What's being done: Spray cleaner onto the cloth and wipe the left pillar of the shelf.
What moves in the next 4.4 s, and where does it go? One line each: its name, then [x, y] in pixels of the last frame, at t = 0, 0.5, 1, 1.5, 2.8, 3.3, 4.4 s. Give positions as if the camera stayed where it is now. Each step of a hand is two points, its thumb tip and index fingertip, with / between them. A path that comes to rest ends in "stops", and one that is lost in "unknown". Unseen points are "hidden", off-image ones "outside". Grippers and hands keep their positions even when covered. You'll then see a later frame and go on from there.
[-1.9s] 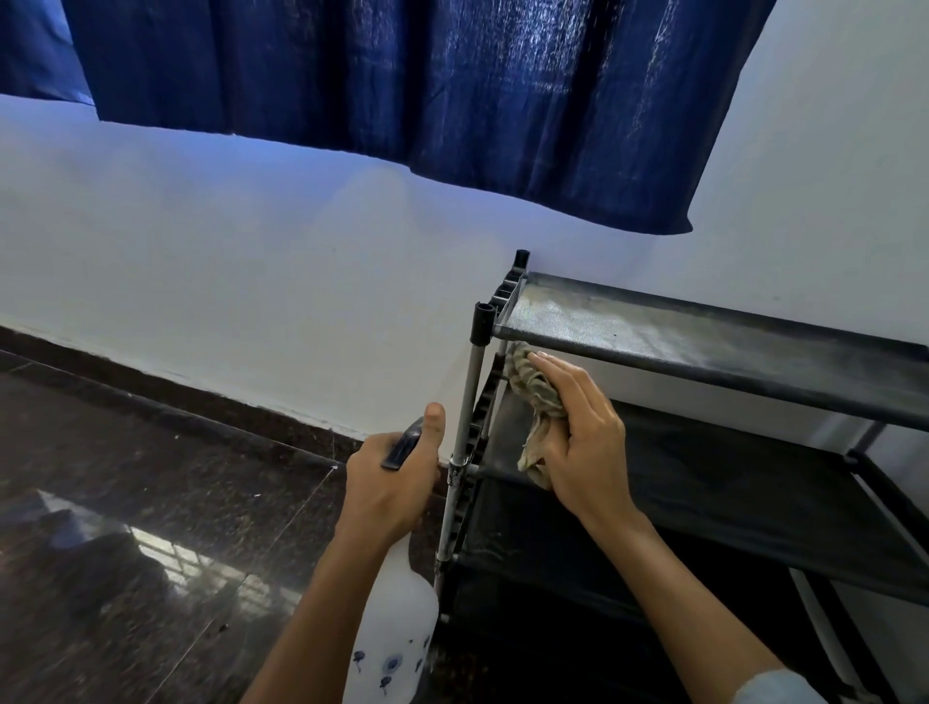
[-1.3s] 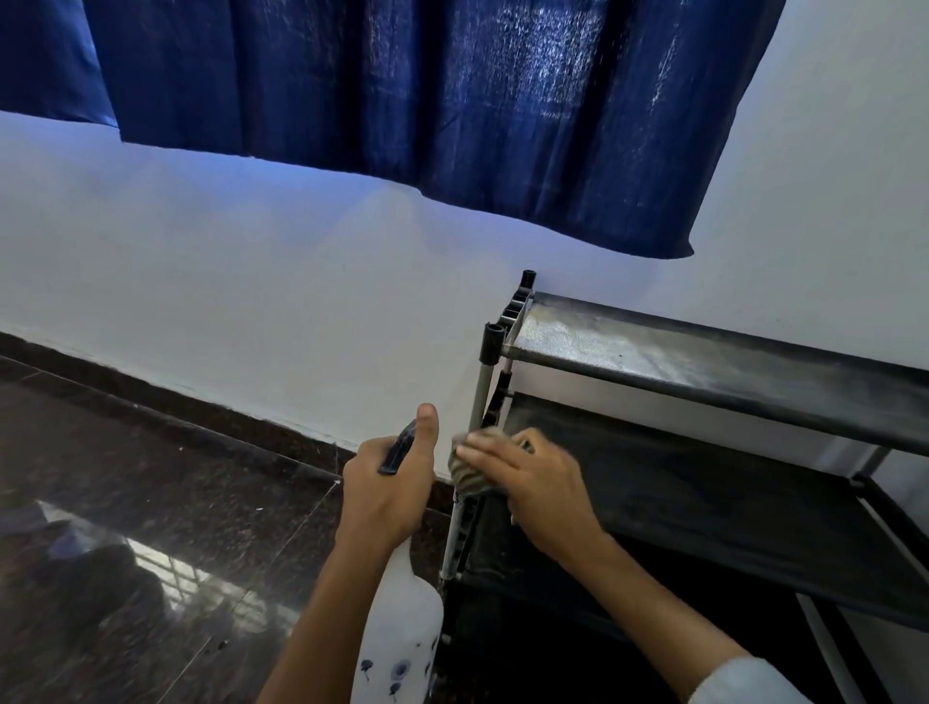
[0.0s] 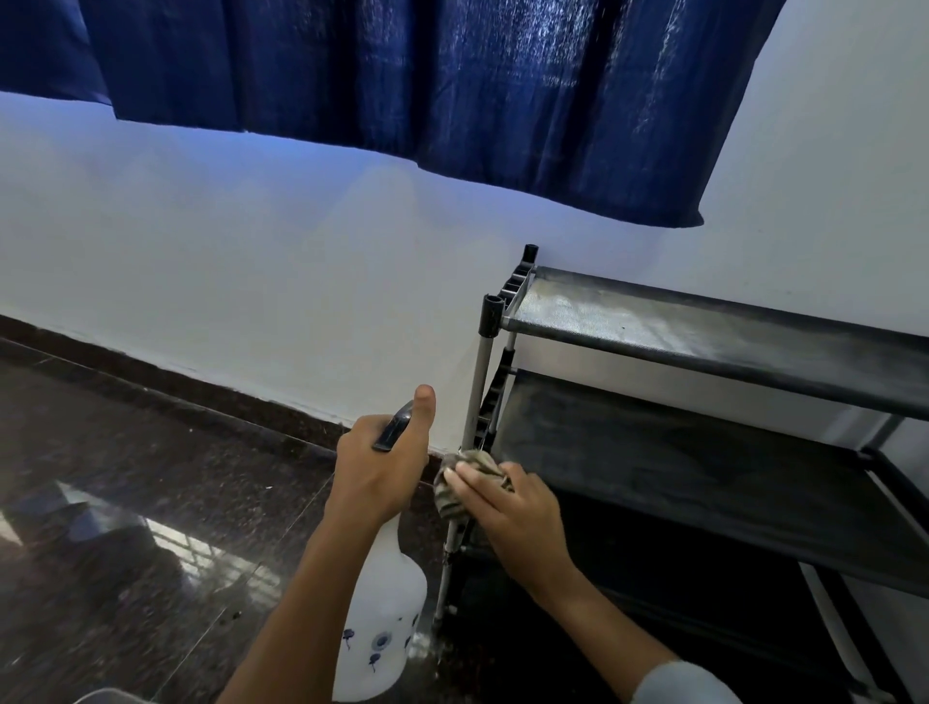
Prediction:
white spray bottle with blue flowers: [386, 578] [382, 589] [384, 645] [401, 635] [377, 617] [370, 622] [330, 669]
striped olive cloth: [464, 482] [447, 541] [536, 537] [537, 557] [471, 475] [459, 473] [485, 545]
left hand: [425, 386]/[414, 453] [427, 398]/[420, 462] [444, 464]/[445, 530] [436, 452]/[439, 515] [425, 450]/[434, 506] [419, 446]/[426, 501] [417, 470]/[419, 539]
right hand: [475, 504]/[454, 471] [464, 537]/[440, 519] [552, 533]/[515, 492] [553, 546]/[512, 510] [489, 493]/[468, 463] [476, 483]/[459, 456] [507, 578]/[487, 523]

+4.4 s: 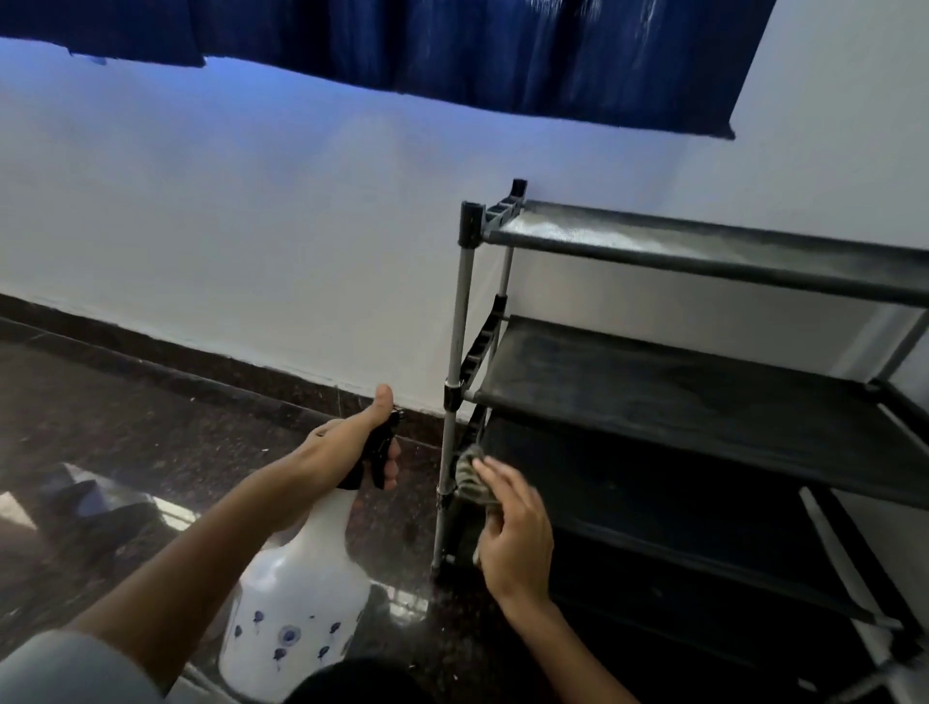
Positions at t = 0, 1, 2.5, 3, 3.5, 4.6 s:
white spray bottle with blue flowers: [308, 581] [312, 656] hidden outside outside outside
striped olive cloth: [475, 478] [463, 560] hidden [439, 528] [440, 525] [460, 590]
left hand: [395, 387]/[402, 461] [382, 477]/[382, 539] unknown
right hand: [498, 511]/[476, 455] [496, 585]/[461, 533] unknown

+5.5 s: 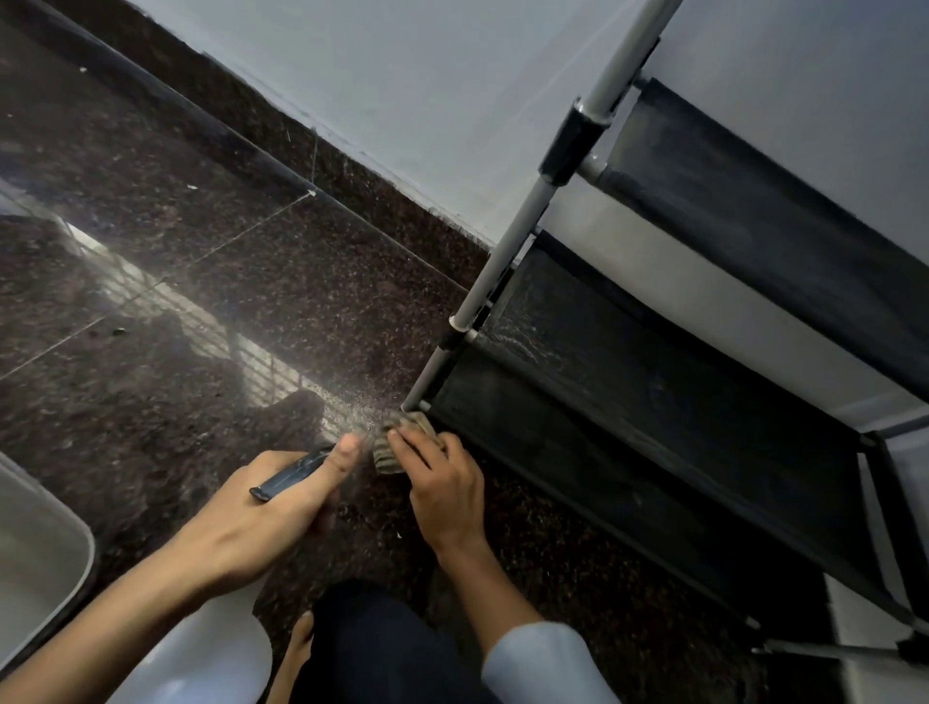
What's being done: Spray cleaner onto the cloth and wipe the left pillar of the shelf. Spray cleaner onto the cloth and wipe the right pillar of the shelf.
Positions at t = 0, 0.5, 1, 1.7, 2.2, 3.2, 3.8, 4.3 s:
white spray bottle with blue flowers: [213, 639] [211, 624] [209, 611] [234, 589] hidden hidden hidden hidden
striped olive cloth: [390, 431] [366, 419] [367, 449] [400, 458] [646, 464] hidden outside outside

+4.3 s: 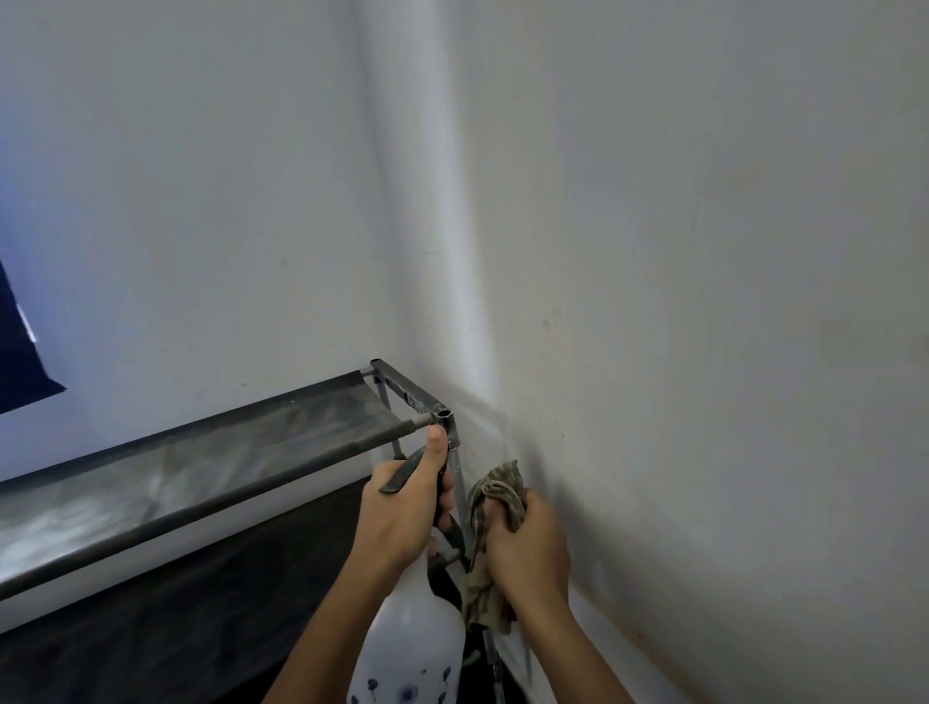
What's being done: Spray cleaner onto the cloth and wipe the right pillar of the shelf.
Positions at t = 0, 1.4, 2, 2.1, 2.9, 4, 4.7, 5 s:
white spray bottle with blue flowers: [411, 621] [422, 586] [408, 599] [410, 601] [413, 609] [407, 669] outside outside
striped olive cloth: [491, 540] [452, 423] [451, 441] [455, 445] [479, 493] [506, 615] [520, 641] [520, 648]
left hand: [439, 426]/[457, 489] [398, 432]/[437, 477] [375, 439]/[417, 483] [381, 441]/[422, 485] [388, 442]/[426, 488] [430, 483]/[447, 546] [443, 558]/[453, 624] [447, 553]/[454, 620]
right hand: [498, 491]/[500, 496] [462, 445]/[448, 399] [452, 477]/[431, 432] [451, 479]/[436, 435] [479, 527]/[469, 487] [525, 650]/[498, 617] [541, 679]/[507, 633] [536, 680]/[505, 635]

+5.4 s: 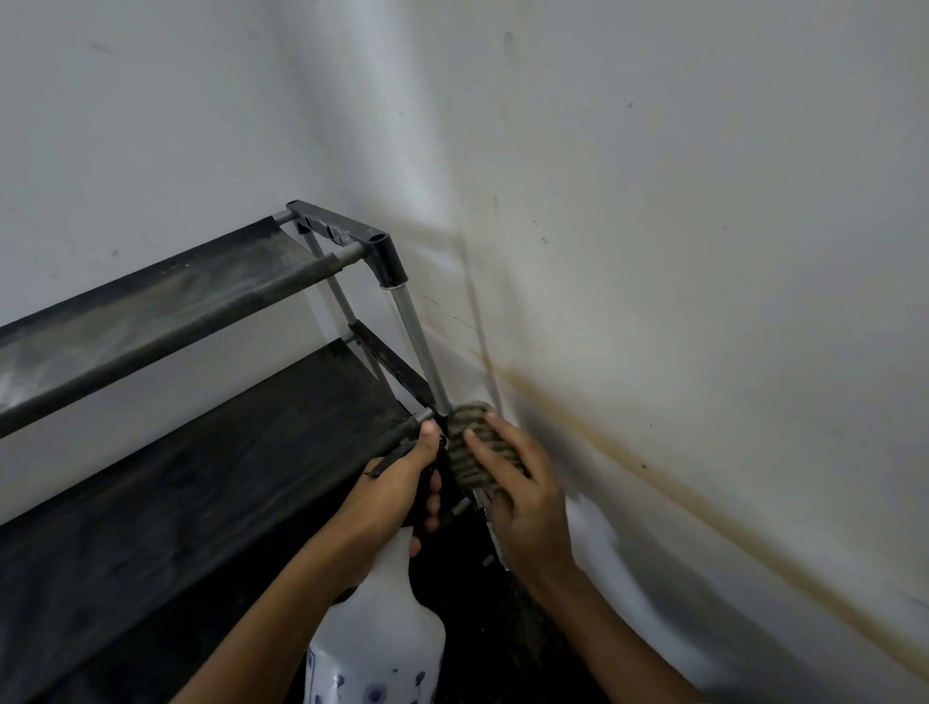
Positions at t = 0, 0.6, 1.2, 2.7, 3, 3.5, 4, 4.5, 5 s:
white spray bottle with blue flowers: [379, 617] [373, 614] [379, 617] [382, 620] [377, 611] [368, 618] [378, 620] [390, 611] [393, 603]
striped olive cloth: [476, 446] [446, 429] [505, 540] [490, 563] [486, 501] [471, 498] [499, 598] [498, 609] [496, 611]
left hand: [433, 416]/[441, 486] [396, 433]/[423, 488] [414, 428]/[423, 490] [425, 443]/[440, 509] [423, 434]/[428, 496] [406, 453]/[420, 513] [409, 456]/[421, 519] [430, 451]/[440, 515] [433, 446]/[437, 511]
right hand: [495, 466]/[474, 425] [453, 450]/[437, 418] [523, 541]/[503, 505] [508, 488]/[479, 490] [517, 427]/[487, 435] [487, 466]/[493, 475] [522, 507]/[482, 533] [499, 523]/[470, 552] [497, 542]/[494, 566]

